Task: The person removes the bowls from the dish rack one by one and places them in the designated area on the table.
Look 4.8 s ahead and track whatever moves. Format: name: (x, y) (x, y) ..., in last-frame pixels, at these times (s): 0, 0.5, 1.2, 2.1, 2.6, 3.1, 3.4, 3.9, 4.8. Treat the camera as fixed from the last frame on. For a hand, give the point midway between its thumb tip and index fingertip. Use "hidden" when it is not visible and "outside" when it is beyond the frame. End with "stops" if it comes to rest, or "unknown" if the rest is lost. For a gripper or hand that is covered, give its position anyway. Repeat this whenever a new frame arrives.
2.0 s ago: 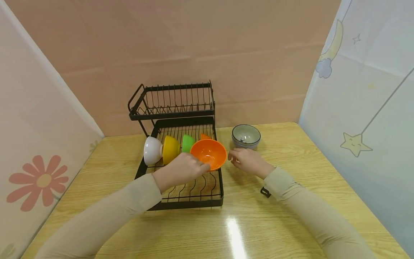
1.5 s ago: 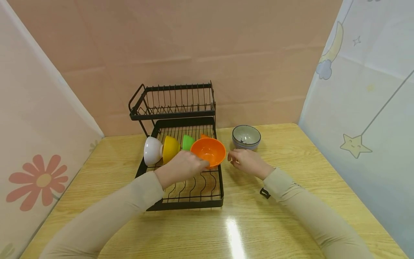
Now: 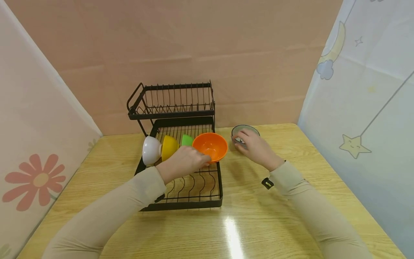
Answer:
orange plastic bowl: (210, 147) (209, 147) (210, 147) (211, 149) (211, 149) (214, 149) (214, 149) (216, 149) (221, 146)
left hand: (211, 168) (211, 166) (211, 167) (212, 169) (212, 168) (201, 141) (194, 152) (193, 176) (195, 185)
right hand: (236, 143) (218, 158) (218, 165) (219, 166) (219, 166) (223, 166) (223, 165) (224, 165) (230, 161)

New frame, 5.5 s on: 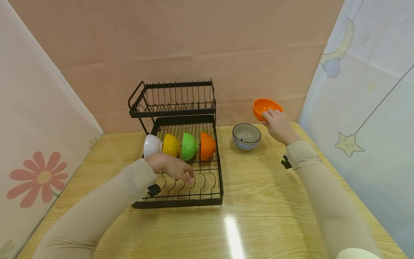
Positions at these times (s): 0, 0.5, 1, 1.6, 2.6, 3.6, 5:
orange plastic bowl: (267, 110) (277, 127) (273, 133) stops
right hand: (267, 120) (276, 132) (272, 136) (270, 138) (272, 141) (239, 134) (234, 167)

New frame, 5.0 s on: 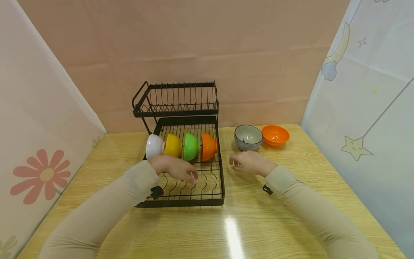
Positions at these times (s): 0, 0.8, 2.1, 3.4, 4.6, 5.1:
left hand: (200, 182) (207, 139) (213, 140) (213, 148) (209, 165) (209, 167)
right hand: (236, 168) (236, 167) (236, 167) (238, 167) (238, 167) (239, 152)

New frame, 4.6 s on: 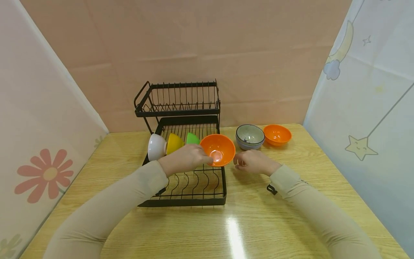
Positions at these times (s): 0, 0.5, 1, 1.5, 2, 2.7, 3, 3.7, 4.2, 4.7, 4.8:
left hand: (210, 165) (211, 167) (212, 165) (213, 165) (211, 164) (211, 163) (212, 163) (215, 140) (206, 148) (204, 173) (204, 174)
right hand: (240, 167) (241, 152) (228, 146) (223, 164) (227, 167) stops

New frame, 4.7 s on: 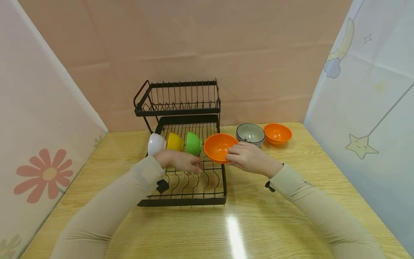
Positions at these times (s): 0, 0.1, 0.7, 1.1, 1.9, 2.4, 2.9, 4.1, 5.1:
orange plastic bowl: (221, 148) (220, 148) (230, 139) (256, 120) (278, 130) stops
right hand: (229, 165) (229, 164) (239, 156) (264, 136) (282, 138) (281, 140) (280, 137) (278, 138) (241, 162)

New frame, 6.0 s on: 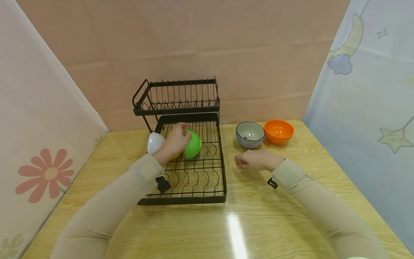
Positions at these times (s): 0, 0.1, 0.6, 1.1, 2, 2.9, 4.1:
green plastic bowl: (193, 145) (193, 145) (193, 145) (193, 145) (193, 144) (214, 141) (220, 149)
left hand: (191, 128) (189, 131) (192, 140) (193, 139) (191, 137) (210, 155) (214, 162)
right hand: (243, 169) (243, 169) (243, 169) (244, 168) (244, 168) (244, 168) (237, 141)

